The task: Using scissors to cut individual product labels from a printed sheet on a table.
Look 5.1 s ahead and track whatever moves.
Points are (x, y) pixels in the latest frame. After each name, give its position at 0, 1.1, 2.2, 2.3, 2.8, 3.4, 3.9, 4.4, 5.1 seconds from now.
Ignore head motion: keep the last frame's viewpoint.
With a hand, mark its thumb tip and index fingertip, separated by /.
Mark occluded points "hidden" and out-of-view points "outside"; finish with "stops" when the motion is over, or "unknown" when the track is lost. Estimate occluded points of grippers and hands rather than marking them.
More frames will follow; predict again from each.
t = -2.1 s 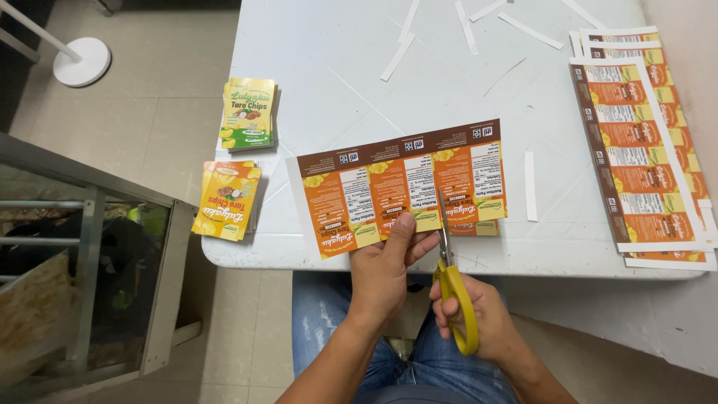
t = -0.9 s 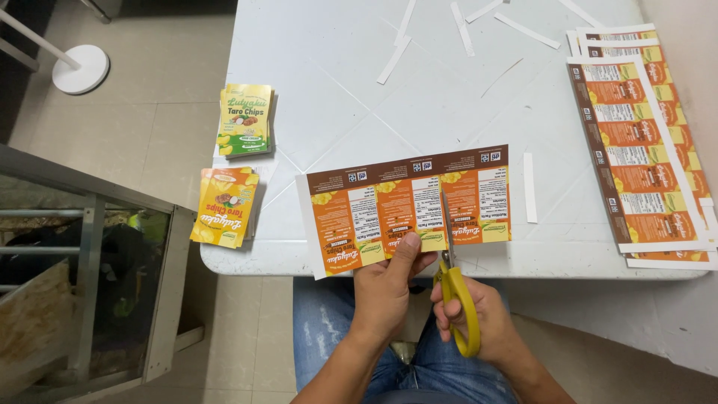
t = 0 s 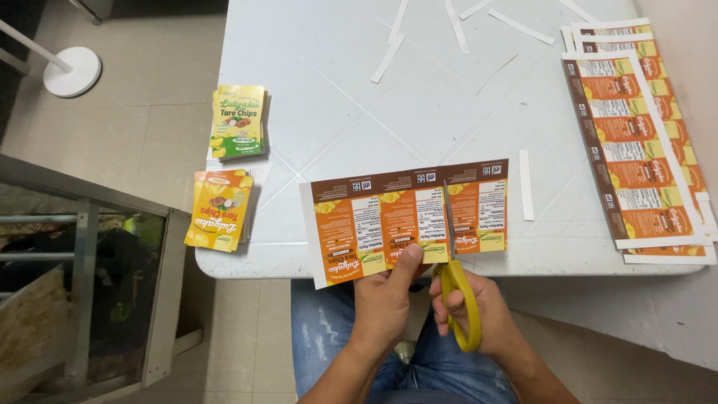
yellow-handled scissors: (453, 267) (446, 258) (436, 285) (436, 284) (438, 282) (437, 280) (437, 279) (443, 276) (449, 271)
short orange label strip: (404, 221) (368, 240) (414, 190) (416, 191) (416, 191) (414, 190) (414, 192) (426, 209) (406, 224)
left hand: (416, 249)/(418, 242) (403, 260)/(405, 256) (401, 220)/(401, 220) (403, 221)/(405, 221) (403, 223)/(407, 220) (403, 222)/(407, 215) (404, 223)/(408, 213) (414, 237)/(416, 235) (421, 247)/(424, 245)
right hand: (450, 296)/(431, 293) (431, 279)/(428, 292) (446, 322)/(418, 309) (445, 320)/(417, 307) (446, 319)/(419, 307) (436, 313)/(419, 307) (430, 311)/(423, 310) (441, 308)/(424, 304) (451, 302)/(429, 301)

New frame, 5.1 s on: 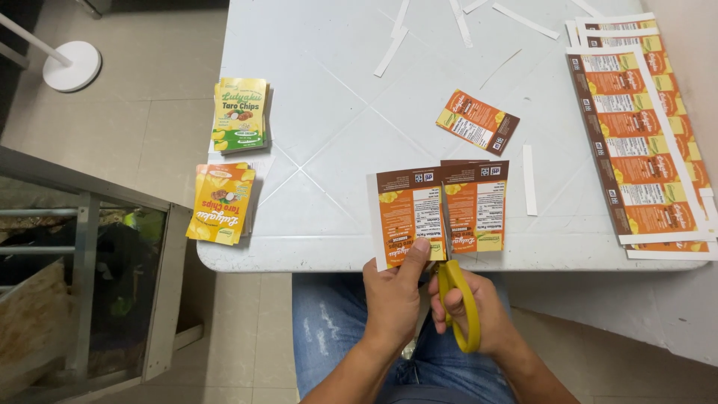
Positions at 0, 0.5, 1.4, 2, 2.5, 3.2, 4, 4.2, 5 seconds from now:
yellow-handled scissors: (451, 265) (450, 263) (445, 259) (511, 233) (462, 292) (455, 276) (453, 275) (453, 275) (460, 273)
short orange label strip: (408, 217) (407, 224) (400, 229) (437, 243) (408, 181) (413, 185) (414, 186) (414, 185) (421, 201)
single orange label: (475, 213) (471, 208) (475, 147) stops
left hand: (423, 240)/(426, 238) (425, 246)/(425, 244) (415, 249)/(416, 243) (427, 255)/(416, 213) (422, 206)/(424, 201) (427, 209)/(429, 201) (428, 209)/(430, 202) (427, 209)/(431, 202) (436, 222)/(439, 210)
right hand: (452, 295)/(430, 295) (452, 290)/(428, 293) (449, 278)/(429, 292) (455, 264)/(471, 253) (477, 324)/(435, 307) (465, 312)/(433, 300) (458, 306)/(436, 303) (455, 305)/(436, 303) (466, 305)/(438, 302)

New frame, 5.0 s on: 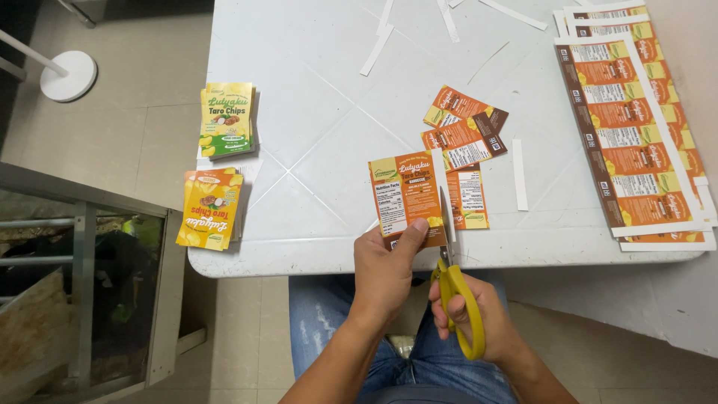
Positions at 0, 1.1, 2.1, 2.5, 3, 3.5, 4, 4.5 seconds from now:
yellow-handled scissors: (451, 270) (456, 267) (462, 261) (506, 223) (627, 274) (622, 305) (621, 310) (587, 262)
short orange label strip: (409, 200) (418, 216) (424, 221) (429, 191) (447, 152) (447, 152) (447, 152) hidden
long four-label printed sheet: (625, 135) (625, 135) (625, 135) (625, 135) (625, 135) (625, 135) (608, 106) (477, 199)
left hand: (422, 221)/(426, 209) (431, 236)/(438, 229) (437, 242)/(443, 245) (446, 211)/(438, 205) (530, 173)/(505, 150) (597, 149)/(562, 136) (593, 154)/(577, 152) (482, 249)/(472, 225)
right hand: (456, 303)/(430, 300) (458, 296)/(435, 295) (460, 288)/(438, 289) (514, 230)/(474, 250) (619, 291)/(579, 289) (604, 317)/(581, 319) (598, 316)/(582, 320) (557, 280)/(536, 282)

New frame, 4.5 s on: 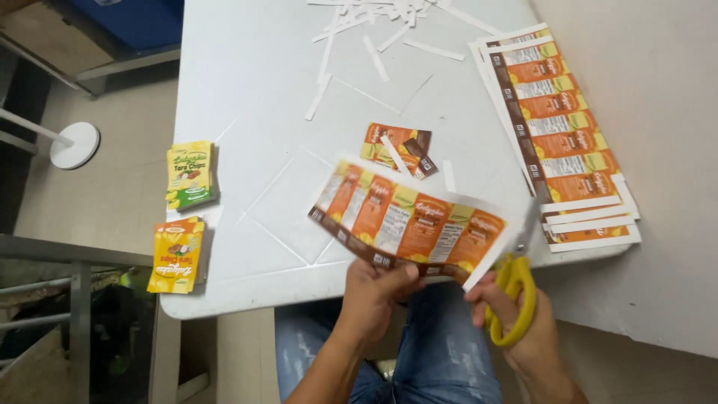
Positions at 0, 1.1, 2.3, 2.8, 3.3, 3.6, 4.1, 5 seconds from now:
yellow-handled scissors: (515, 267) (431, 297) (407, 294) (404, 295) (404, 294) (405, 294) (408, 293) (413, 289)
long four-label printed sheet: (413, 219) (260, 228) (257, 244) (257, 246) (256, 246) (254, 247) (254, 246) (269, 256)
left hand: (413, 266)/(407, 244) (280, 244)/(277, 228) (282, 260)/(272, 236) (282, 260)/(272, 237) (281, 262)/(273, 238) (280, 262)/(269, 238) (281, 262)/(271, 237) (293, 272)/(295, 255)
right hand: (488, 286)/(476, 291) (440, 329)/(417, 310) (410, 330)/(393, 318) (407, 329)/(391, 318) (408, 329)/(391, 318) (406, 328)/(393, 320) (406, 325)/(397, 322) (413, 322)/(398, 317)

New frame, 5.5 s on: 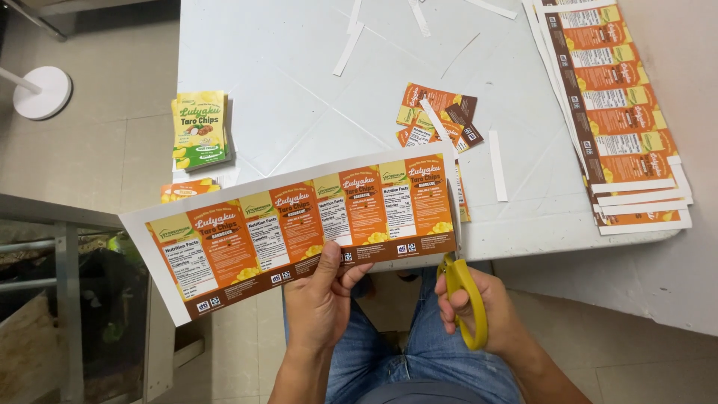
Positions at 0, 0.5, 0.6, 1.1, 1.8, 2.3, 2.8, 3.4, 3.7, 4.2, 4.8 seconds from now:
yellow-handled scissors: (458, 265) (467, 266) (471, 266) (472, 262) (468, 253) (496, 224) (461, 285) (445, 287) stops
long four-label printed sheet: (301, 224) (310, 235) (315, 240) (318, 241) (315, 242) (356, 159) (342, 121) (346, 115) (351, 118) stops
left hand: (332, 246)/(319, 221) (338, 253)/(328, 230) (343, 258)/(332, 233) (346, 259)/(335, 236) (342, 261)/(331, 237) (359, 217)/(338, 195) (319, 178)/(274, 133) (324, 169)/(311, 136) (329, 174)/(317, 139) stops
right hand: (454, 297)/(438, 293) (448, 291)/(438, 289) (447, 289)/(433, 276) (447, 284)/(444, 288) (440, 281)/(436, 277) (452, 265)/(463, 247) (471, 313)/(441, 307) (462, 332)/(427, 311) stops

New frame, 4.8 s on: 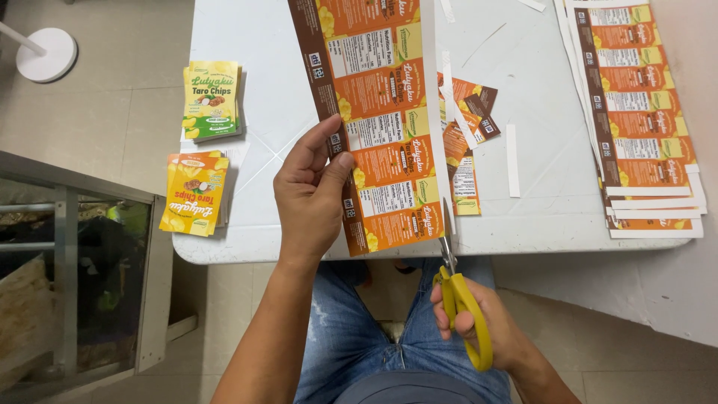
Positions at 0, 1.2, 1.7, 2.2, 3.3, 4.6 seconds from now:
yellow-handled scissors: (453, 279) (454, 276) (459, 279) (461, 277) (468, 279) (473, 286)
long four-label printed sheet: (374, 101) (372, 100) (387, 113) (391, 118) (399, 143) (411, 171)
left hand: (347, 156)/(337, 120) (348, 155)/(338, 119) (358, 167)/(349, 131) (365, 174)/(357, 139) (374, 196)/(367, 163) (381, 219)/(375, 184)
right hand: (467, 323)/(431, 303) (449, 312)/(438, 309) (465, 314)/(438, 307) (462, 311)/(439, 306) (467, 309)/(440, 304) (436, 320)/(431, 289)

